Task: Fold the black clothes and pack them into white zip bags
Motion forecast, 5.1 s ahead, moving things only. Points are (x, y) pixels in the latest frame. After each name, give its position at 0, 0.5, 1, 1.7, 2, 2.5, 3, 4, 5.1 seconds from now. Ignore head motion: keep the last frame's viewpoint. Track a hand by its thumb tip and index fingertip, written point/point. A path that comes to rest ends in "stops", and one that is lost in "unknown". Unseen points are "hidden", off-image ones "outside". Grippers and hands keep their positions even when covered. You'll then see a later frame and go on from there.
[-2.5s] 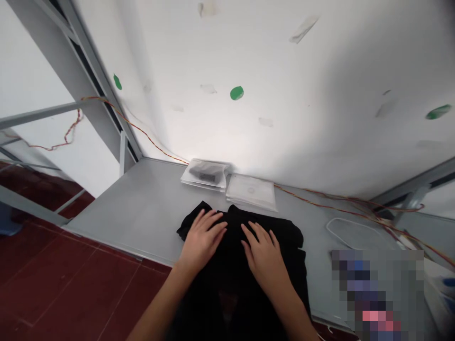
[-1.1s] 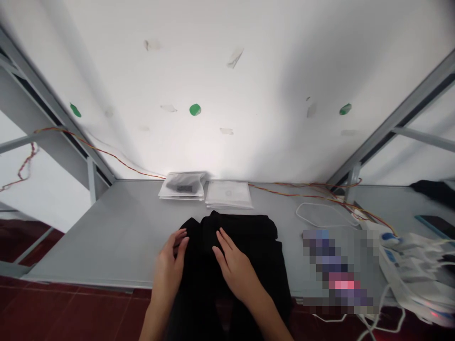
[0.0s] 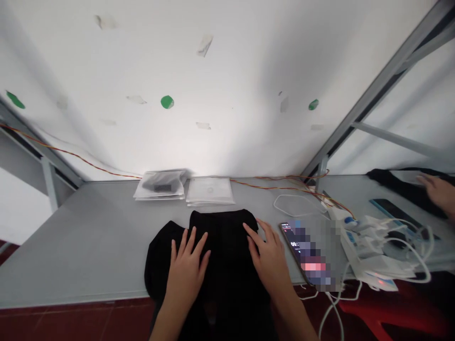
black folded garment: (223, 236) (223, 235) (223, 235) (236, 241) (235, 240) (242, 243) (231, 248) (222, 257) (228, 246)
white ROCKBROS zip bag: (210, 190) (211, 191) (220, 195) (195, 229) (196, 229) (195, 229) (194, 228) (203, 222) (198, 226)
left hand: (208, 250)/(210, 232) (193, 202)/(196, 202) (196, 206)/(206, 207) (203, 246)/(206, 240) (203, 246)/(206, 240) (205, 246)/(208, 240) (201, 243)/(205, 243) (201, 249)/(207, 236) (203, 252)/(209, 235)
right hand: (249, 238)/(241, 223) (231, 198)/(229, 193) (235, 192)/(235, 184) (242, 246)/(236, 222) (246, 241)/(240, 225) (252, 246)/(246, 217) (231, 244)/(221, 226) (224, 265)/(226, 229) (230, 248)/(229, 231)

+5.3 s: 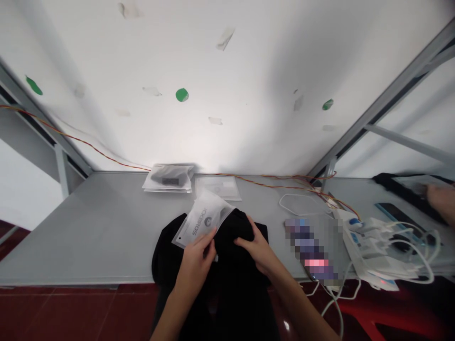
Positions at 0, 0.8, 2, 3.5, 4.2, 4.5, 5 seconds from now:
black folded garment: (235, 238) (233, 241) (224, 238) (212, 227) (216, 233) (216, 233) (215, 229)
black garment: (215, 270) (215, 270) (215, 270) (215, 270) (215, 270) (215, 270) (202, 253)
white ROCKBROS zip bag: (205, 220) (200, 228) (206, 222) (210, 213) (215, 213) (215, 218) (215, 214)
left hand: (214, 241)/(220, 227) (219, 228)/(216, 233) (212, 245)/(215, 247) (203, 230)/(207, 224) (203, 230)/(210, 217) (199, 234)/(214, 223) (193, 255)/(191, 225)
right hand: (235, 240)/(240, 214) (226, 234)/(223, 222) (223, 211)/(215, 211) (222, 232)/(221, 220) (229, 227)/(226, 220) (229, 233)/(223, 229) (222, 258)/(221, 232)

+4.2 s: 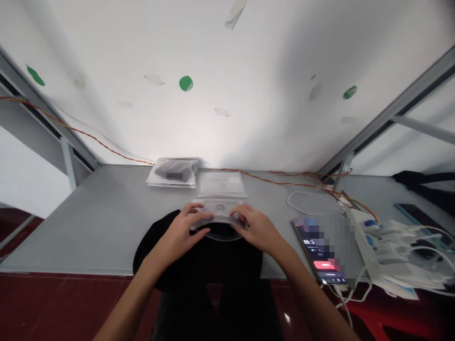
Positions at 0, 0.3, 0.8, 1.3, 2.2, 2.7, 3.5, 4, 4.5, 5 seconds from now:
black folded garment: (220, 230) (220, 230) (218, 226) (220, 201) (217, 230) (216, 233) (214, 230) (208, 216) (204, 208) (210, 207)
black garment: (206, 259) (206, 259) (206, 255) (212, 235) (207, 241) stops
white ROCKBROS zip bag: (220, 210) (219, 215) (219, 211) (219, 189) (216, 216) (215, 218) (215, 216) (214, 210) (204, 211) (209, 206)
left hand: (207, 227)/(214, 215) (203, 231)/(218, 220) (197, 251)/(194, 221) (204, 219)/(195, 199) (199, 235)/(201, 215) (202, 227)/(214, 219) (197, 232)/(202, 226) (185, 217)/(190, 219) (183, 209)/(183, 204) (200, 212)/(203, 201)
right hand: (233, 225)/(231, 217) (234, 230)/(228, 226) (225, 256)/(225, 229) (240, 212)/(234, 199) (237, 238)/(235, 224) (234, 228)/(222, 219) (224, 229)/(220, 221) (209, 219)/(203, 209) (217, 226)/(213, 210) (215, 221)/(215, 210)

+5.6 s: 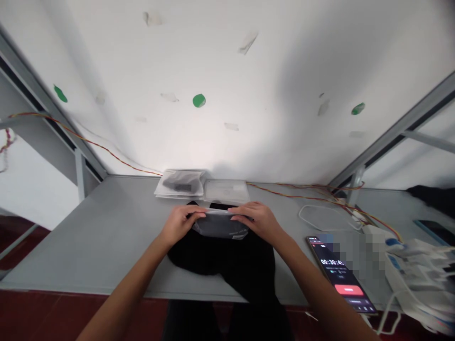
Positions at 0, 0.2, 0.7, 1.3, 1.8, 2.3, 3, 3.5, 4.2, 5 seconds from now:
black garment: (223, 255) (223, 255) (223, 255) (223, 255) (223, 255) (223, 255) (223, 255) (239, 257) (228, 254) (238, 244)
white ROCKBROS zip bag: (220, 224) (220, 223) (219, 223) (221, 217) (229, 263) (189, 191) (182, 171) stops
left hand: (205, 212)/(208, 212) (202, 210)/(201, 203) (199, 210)/(198, 210) (189, 211)/(188, 211) (192, 256)/(194, 242) (180, 196)/(171, 177) (190, 205)/(195, 203) (212, 219)/(209, 211) (187, 301)/(201, 266) (198, 276)/(201, 243)
right hand: (233, 215)/(228, 211) (236, 210)/(233, 211) (193, 211)/(196, 209) (248, 205)/(249, 208) (261, 251)/(254, 235) (210, 192)/(218, 167) (246, 204)/(249, 190) (259, 223)/(262, 218) (279, 307)/(264, 272) (281, 223)/(274, 215)

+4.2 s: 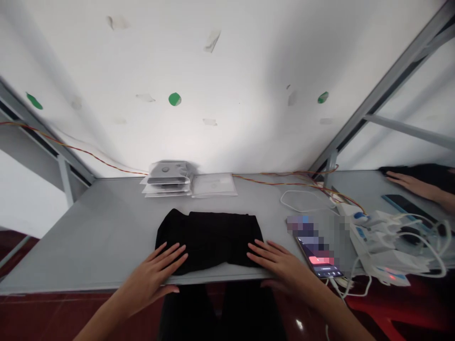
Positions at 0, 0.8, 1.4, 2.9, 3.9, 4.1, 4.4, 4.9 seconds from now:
black garment: (211, 241) (217, 230) (227, 250) (234, 230) (251, 238) (254, 248) (241, 250) (233, 244)
white ROCKBROS zip bag: (214, 185) (214, 185) (214, 185) (214, 185) (208, 216) (199, 233) stops
left hand: (178, 287)/(189, 255) (187, 265)/(189, 235) (189, 280)/(216, 263) (225, 226)/(227, 215) (219, 229)/(216, 230) (215, 240)/(213, 245) (214, 242)/(215, 247) (216, 246)/(218, 252)
right hand: (261, 282)/(247, 254) (260, 209)/(255, 203) (244, 277)/(226, 261) (246, 227)/(242, 212) (254, 233)/(254, 221) (252, 248)/(250, 225) (238, 252)/(231, 236) (223, 233)/(221, 229)

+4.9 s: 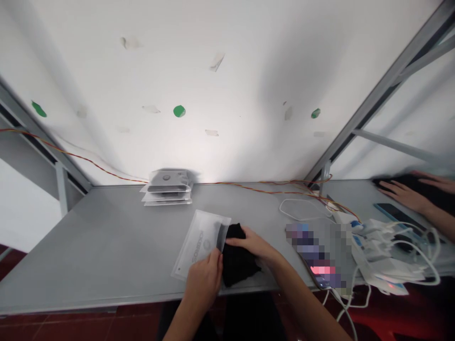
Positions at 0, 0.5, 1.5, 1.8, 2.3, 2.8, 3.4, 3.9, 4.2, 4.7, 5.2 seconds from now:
black garment: (237, 255) (227, 252) (223, 255) (225, 251) (228, 261) hidden hidden hidden hidden hidden hidden
white ROCKBROS zip bag: (202, 245) (203, 247) (218, 244) (219, 244) (226, 253) (223, 252) (222, 219) (219, 194) stops
left hand: (218, 256)/(220, 263) (223, 257)/(222, 264) (218, 298)/(216, 277) (204, 295)/(212, 286) (193, 283)/(202, 282) (209, 285)/(214, 258) (219, 240)/(217, 218) (212, 208)/(211, 190) (216, 212)/(214, 195) stops
right hand: (226, 243)/(224, 238) (212, 247)/(210, 237) (252, 271)/(244, 266) (221, 292)/(215, 285) (254, 268)/(249, 265) (246, 280)/(241, 252) (230, 230)/(227, 214) (228, 198)/(228, 188) (227, 200)/(227, 191) stops

